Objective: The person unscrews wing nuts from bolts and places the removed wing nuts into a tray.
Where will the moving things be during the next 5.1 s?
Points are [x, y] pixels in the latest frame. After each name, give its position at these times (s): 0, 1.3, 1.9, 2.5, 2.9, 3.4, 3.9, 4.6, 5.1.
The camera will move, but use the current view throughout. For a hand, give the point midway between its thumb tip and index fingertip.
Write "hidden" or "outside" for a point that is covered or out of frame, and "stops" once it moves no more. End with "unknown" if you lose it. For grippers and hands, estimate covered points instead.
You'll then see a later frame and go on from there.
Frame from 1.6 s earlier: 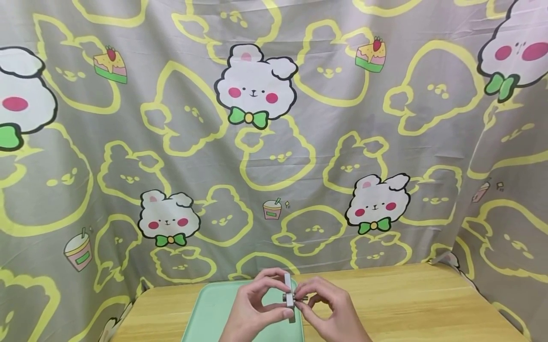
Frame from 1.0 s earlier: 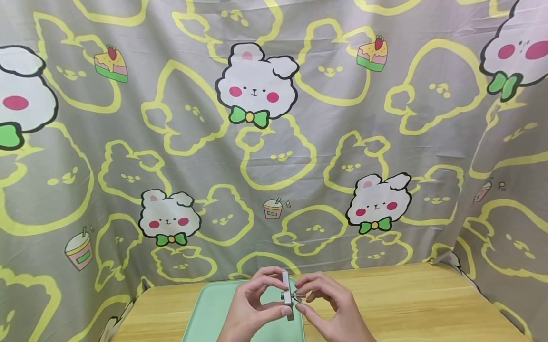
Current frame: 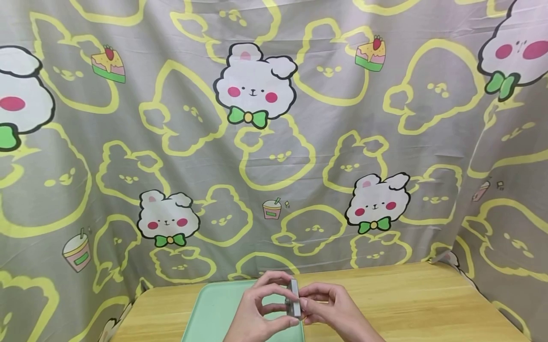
left hand: [299, 309] [289, 299] [290, 302] [299, 309] [300, 308] [294, 302] [288, 299] [289, 301] [298, 307]
right hand: [298, 298] [297, 313] [302, 286] [300, 297] [300, 298] [297, 302] [296, 312] [305, 285] [300, 295]

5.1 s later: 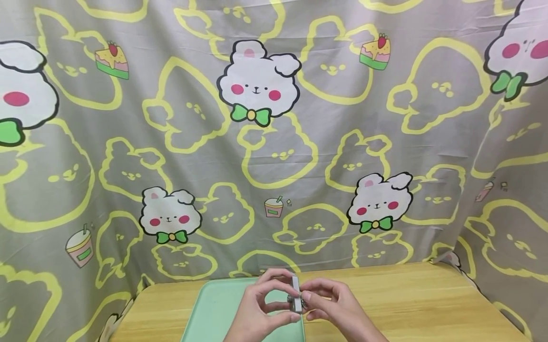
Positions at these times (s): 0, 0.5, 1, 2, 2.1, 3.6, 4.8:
left hand: [300, 305] [301, 306] [297, 304] [289, 297] [289, 298] [298, 302] [289, 297]
right hand: [302, 294] [301, 298] [300, 298] [297, 306] [298, 301] [300, 299] [300, 295]

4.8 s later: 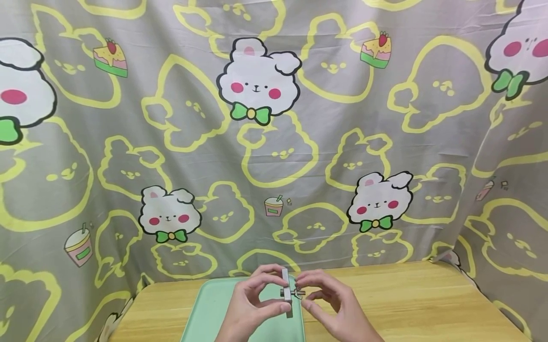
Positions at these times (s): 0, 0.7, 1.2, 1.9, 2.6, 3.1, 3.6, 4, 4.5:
gray metal plate with bolt: [287, 293] [296, 298] [297, 299] [291, 296] [288, 294] [290, 295] stops
silver wing nut: [297, 294] [304, 301] [304, 302] [299, 297] [297, 295] [300, 296] [302, 302] [303, 302] [300, 298]
left hand: [289, 296] [300, 306] [301, 306] [294, 300] [290, 298] [293, 302] [298, 306] [300, 306] [295, 303]
right hand: [300, 294] [302, 293] [302, 296] [298, 299] [298, 306] [304, 286] [299, 296] [299, 300] [297, 301]

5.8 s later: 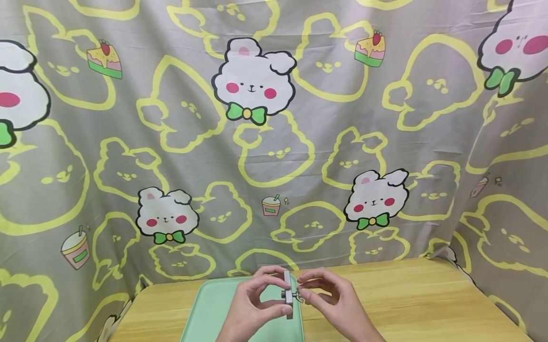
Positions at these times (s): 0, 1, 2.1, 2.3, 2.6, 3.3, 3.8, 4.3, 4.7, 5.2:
right hand: [301, 288] [299, 296] [295, 303] [297, 305] [296, 304] [302, 287] [301, 294] [301, 295] [297, 296] [296, 304]

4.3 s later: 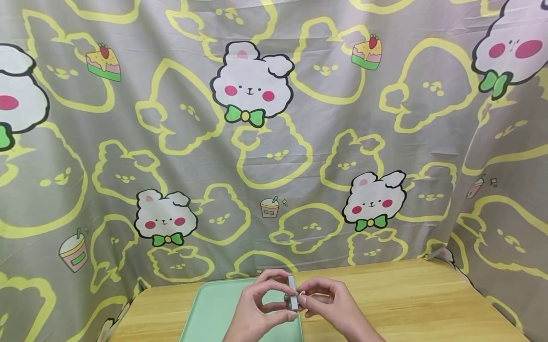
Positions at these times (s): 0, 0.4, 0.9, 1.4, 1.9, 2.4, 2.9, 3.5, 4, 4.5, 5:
gray metal plate with bolt: [292, 297] [288, 296] [284, 292] [282, 292] [287, 296] [292, 299] [293, 300] [287, 297] [283, 295] [282, 292] [288, 298]
left hand: [297, 304] [291, 300] [286, 295] [285, 295] [291, 302] [297, 307] [297, 307] [290, 300] [286, 296] [285, 295] [291, 304]
right hand: [299, 296] [295, 297] [294, 305] [296, 297] [301, 284] [299, 294] [297, 299] [295, 300] [294, 308] [297, 295] [298, 292]

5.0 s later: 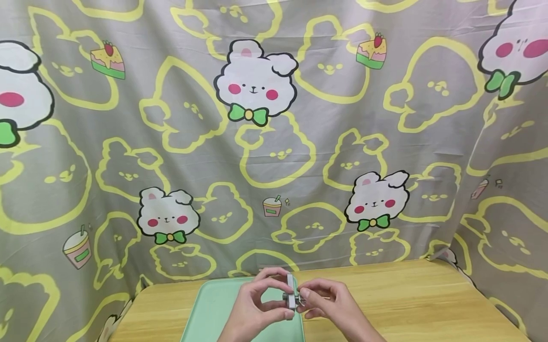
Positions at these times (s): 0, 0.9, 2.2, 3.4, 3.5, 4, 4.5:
left hand: [293, 303] [293, 300] [287, 296] [293, 301] [292, 300] [288, 296] [286, 294]
right hand: [301, 291] [299, 297] [301, 288] [300, 297] [299, 297] [296, 304] [296, 308]

